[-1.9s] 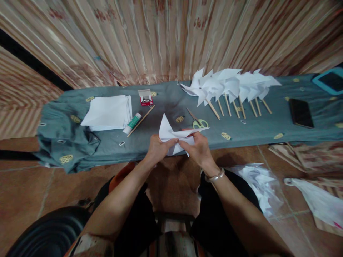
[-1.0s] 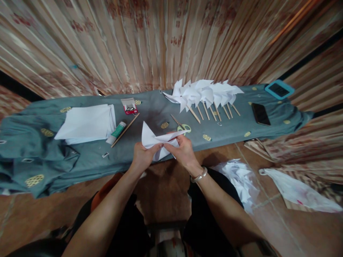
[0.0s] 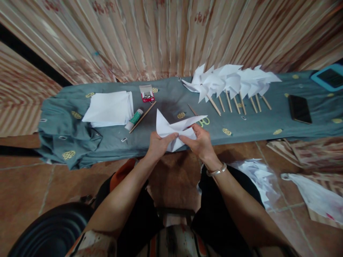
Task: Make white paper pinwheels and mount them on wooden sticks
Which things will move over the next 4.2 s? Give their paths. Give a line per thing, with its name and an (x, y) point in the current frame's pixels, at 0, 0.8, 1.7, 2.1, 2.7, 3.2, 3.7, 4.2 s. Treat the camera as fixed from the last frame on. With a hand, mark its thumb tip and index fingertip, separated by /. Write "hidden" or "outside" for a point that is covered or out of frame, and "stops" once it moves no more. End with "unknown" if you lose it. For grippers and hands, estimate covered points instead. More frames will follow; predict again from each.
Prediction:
white paper pinwheel: (177, 132) (176, 134) (174, 134) (171, 133) (107, 114) (85, 112) stops
left hand: (180, 133)/(175, 129) (179, 136)/(175, 132) (176, 136)/(173, 133) (173, 136)/(170, 131) (113, 116)/(108, 112) (90, 114)/(88, 113) (88, 118)/(89, 116) (88, 118)/(88, 115)
right hand: (179, 136)/(182, 130) (178, 136)/(181, 132) (177, 136)/(180, 132) (174, 136)/(177, 132) (164, 125)/(165, 124) (150, 105)/(147, 105) (146, 99)/(147, 100) unknown

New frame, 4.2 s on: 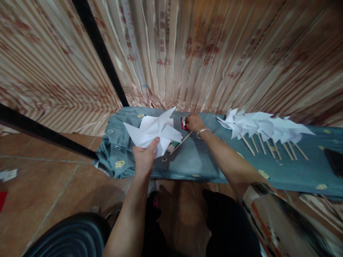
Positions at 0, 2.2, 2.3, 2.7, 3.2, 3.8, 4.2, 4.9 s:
white paper pinwheel: (156, 133) (158, 135) (158, 135) (158, 135) (178, 141) (196, 140) (199, 140) (205, 143)
small metal thumbtack: hidden hidden hidden (185, 122) (207, 153) (207, 150) (213, 149) (225, 149)
left hand: (160, 137)/(154, 134) (161, 138)/(157, 135) (161, 138)/(156, 135) (161, 138)/(156, 135) (181, 144)/(176, 140) (199, 141)/(193, 139) (204, 141)/(197, 139) (206, 146)/(202, 145)

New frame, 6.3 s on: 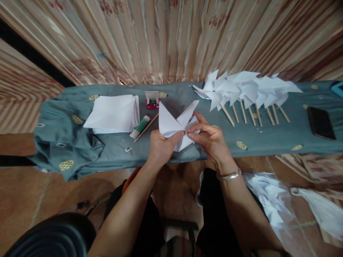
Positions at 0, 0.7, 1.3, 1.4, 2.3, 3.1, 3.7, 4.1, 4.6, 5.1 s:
white paper pinwheel: (181, 128) (180, 130) (180, 130) (180, 130) (174, 132) (179, 136) stops
small metal thumbtack: (186, 132) (187, 134) (186, 134) (186, 134) (180, 136) (182, 138) (178, 135) hidden hidden hidden
left hand: (184, 132)/(180, 131) (185, 134)/(181, 132) (185, 134)/(182, 131) (184, 134)/(182, 131) (180, 137)/(176, 132) (182, 139)/(178, 135) (179, 136)/(176, 133) (177, 135)/(175, 134) stops
right hand: (188, 136)/(189, 132) (188, 136)/(189, 133) (188, 135)/(189, 134) (188, 135)/(189, 135) (180, 137)/(182, 132) (183, 139)/(188, 113) (179, 135)/(187, 115) (180, 134)/(186, 117) (180, 134)/(186, 120) (180, 133)/(185, 121)

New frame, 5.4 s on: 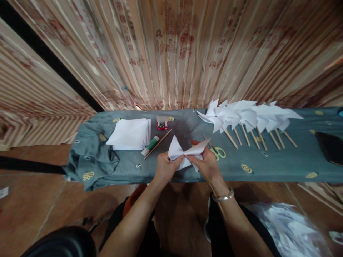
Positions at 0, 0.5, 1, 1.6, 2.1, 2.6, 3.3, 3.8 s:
white paper pinwheel: (184, 153) (195, 152) (201, 158) (198, 177) (209, 195) (208, 197) (206, 203) (198, 193)
wooden stick: (158, 144) (158, 144) (163, 146) (183, 168) (187, 188) (187, 194) (189, 197) hidden
left hand: (183, 156)/(182, 157) (172, 144)/(176, 140) (168, 139)/(172, 133) (195, 155)/(192, 152) (200, 175)/(196, 168) (199, 190)/(194, 181) (198, 194)/(192, 188) (193, 193)/(187, 183)
right hand: (184, 154)/(190, 143) (199, 153)/(202, 144) (206, 159)/(207, 148) (208, 180)/(208, 161) (209, 193)/(214, 168) unknown

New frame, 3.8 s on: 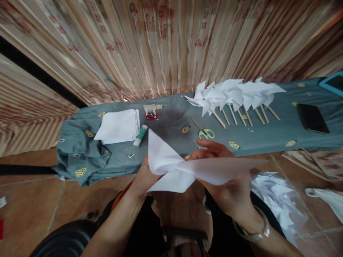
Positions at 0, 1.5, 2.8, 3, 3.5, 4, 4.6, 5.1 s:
white paper pinwheel: (181, 168) (167, 154) stops
wooden stick: hidden (160, 188) (168, 183) (168, 185) (165, 185) (164, 185) (167, 184) (168, 184)
left hand: (178, 170)/(174, 163) (168, 167)/(166, 165) (173, 169)/(176, 166) (173, 168)/(176, 166) (172, 167)/(174, 168) (171, 167)/(173, 170) (173, 171)/(173, 169) (175, 170)/(174, 171)
right hand: (191, 168)/(196, 142) (167, 156)/(169, 151) (170, 155)/(170, 150) (170, 155)/(170, 150) (171, 154)/(167, 150) (167, 156)/(168, 148) (170, 156)/(168, 150) (170, 154)/(168, 151)

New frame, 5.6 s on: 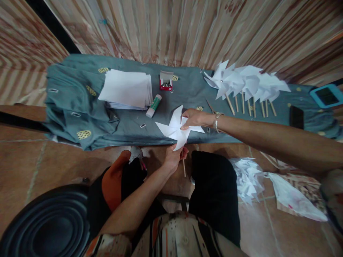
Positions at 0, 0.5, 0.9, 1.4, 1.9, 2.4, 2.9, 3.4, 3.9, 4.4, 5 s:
white paper pinwheel: (179, 128) (178, 129) (179, 129) (181, 123) (191, 104) (195, 88) (204, 83) (204, 84) (211, 92) (211, 91) (214, 91)
wooden stick: (183, 156) (183, 155) (183, 155) (182, 151) (189, 135) (194, 122) (198, 116) (198, 116) (200, 119) stops
small metal thumbtack: hidden hidden hidden (181, 123) (192, 104) (195, 88) (204, 83) (204, 84) (210, 93) stops
left hand: (187, 143)/(188, 144) (186, 141)/(188, 142) (185, 142)/(187, 142) (187, 137)/(187, 138) (199, 123)/(195, 123) (202, 110)/(198, 110) (205, 112)/(200, 111) (201, 118)/(199, 115) (202, 123)/(200, 121) (202, 123)/(201, 120) (206, 122)/(204, 120)
right hand: (181, 130)/(180, 126) (181, 131)/(182, 127) (182, 130)/(183, 128) (180, 123)/(185, 123) (207, 108)/(203, 110) (190, 136)/(190, 141) (193, 130)/(194, 136) (212, 117)/(206, 122) (227, 106)/(222, 103) (224, 110)/(218, 109) (217, 114)/(210, 115)

